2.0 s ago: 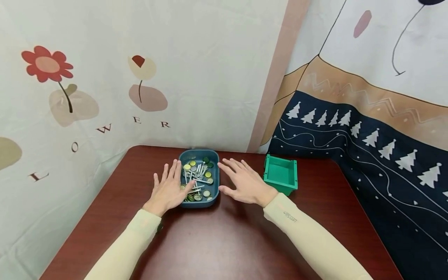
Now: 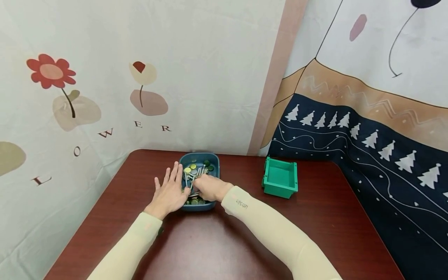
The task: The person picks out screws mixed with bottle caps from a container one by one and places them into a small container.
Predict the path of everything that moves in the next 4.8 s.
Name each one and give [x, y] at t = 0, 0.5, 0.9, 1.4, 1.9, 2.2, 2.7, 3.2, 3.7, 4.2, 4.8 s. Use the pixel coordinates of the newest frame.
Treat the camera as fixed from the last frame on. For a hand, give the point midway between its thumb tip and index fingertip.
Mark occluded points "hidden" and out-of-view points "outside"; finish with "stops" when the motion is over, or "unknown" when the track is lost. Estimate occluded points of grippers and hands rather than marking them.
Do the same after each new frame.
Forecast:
long silver screw: hidden hidden [204, 189] [211, 181] [226, 175] [238, 171] [263, 163] [277, 162] [276, 167] [277, 176] [270, 180]
right hand: [190, 194] [195, 193] [200, 193] [207, 182] [222, 178] [234, 174] [255, 164] [270, 162] [269, 169] [271, 170] [267, 159]

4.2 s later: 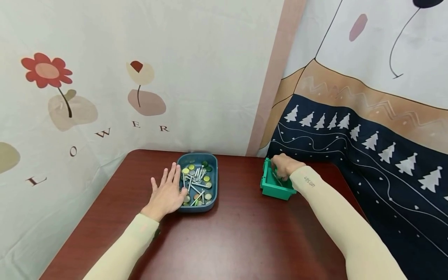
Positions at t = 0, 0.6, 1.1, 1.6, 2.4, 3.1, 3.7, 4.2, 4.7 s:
right hand: [270, 171] [266, 160] [240, 161] [216, 164] [192, 174] [187, 181] [190, 186] [188, 187] [191, 183]

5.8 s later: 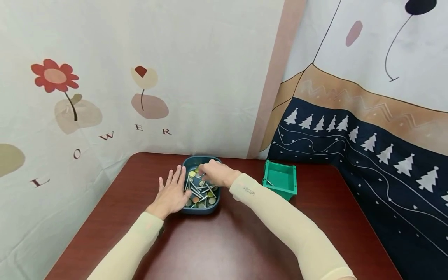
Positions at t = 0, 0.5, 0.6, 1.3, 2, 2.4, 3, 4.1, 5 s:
long silver screw: [207, 177] [214, 177] [218, 177] [235, 175] [254, 171] [266, 169] [279, 167] [273, 182] [273, 182]
right hand: [194, 178] [200, 175] [203, 174] [219, 170] [239, 167] [252, 164] [266, 162] [267, 166] [257, 158]

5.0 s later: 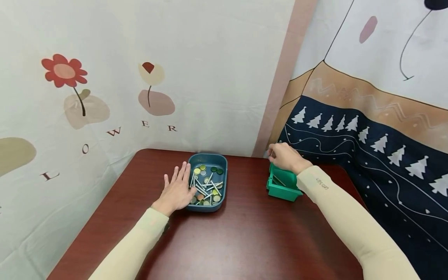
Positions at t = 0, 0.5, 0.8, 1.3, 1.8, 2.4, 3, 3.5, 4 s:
right hand: [263, 157] [245, 157] [233, 161] [211, 169] [198, 180] [198, 187] [197, 190] [201, 194] [202, 194]

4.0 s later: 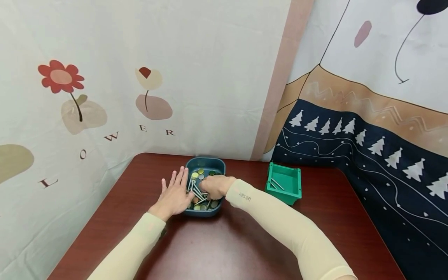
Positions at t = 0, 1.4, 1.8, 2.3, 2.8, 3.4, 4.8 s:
long silver screw: hidden [206, 181] [210, 180] [219, 178] [231, 176] [250, 173] [283, 172]
right hand: [200, 198] [196, 184] [198, 183] [207, 180] [218, 177] [236, 171] [271, 169]

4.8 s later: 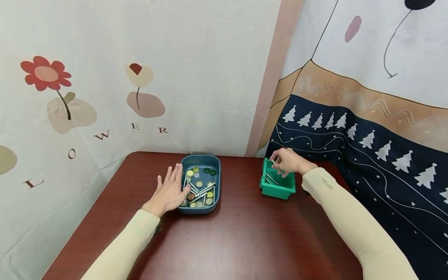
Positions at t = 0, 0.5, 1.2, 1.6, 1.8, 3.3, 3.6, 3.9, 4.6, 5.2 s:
long silver screw: [277, 167] [274, 173] [271, 179] stops
right hand: [266, 165] [265, 170] [265, 167] [261, 160] [258, 160] [209, 175] [199, 181] [193, 187] [194, 195] [194, 196]

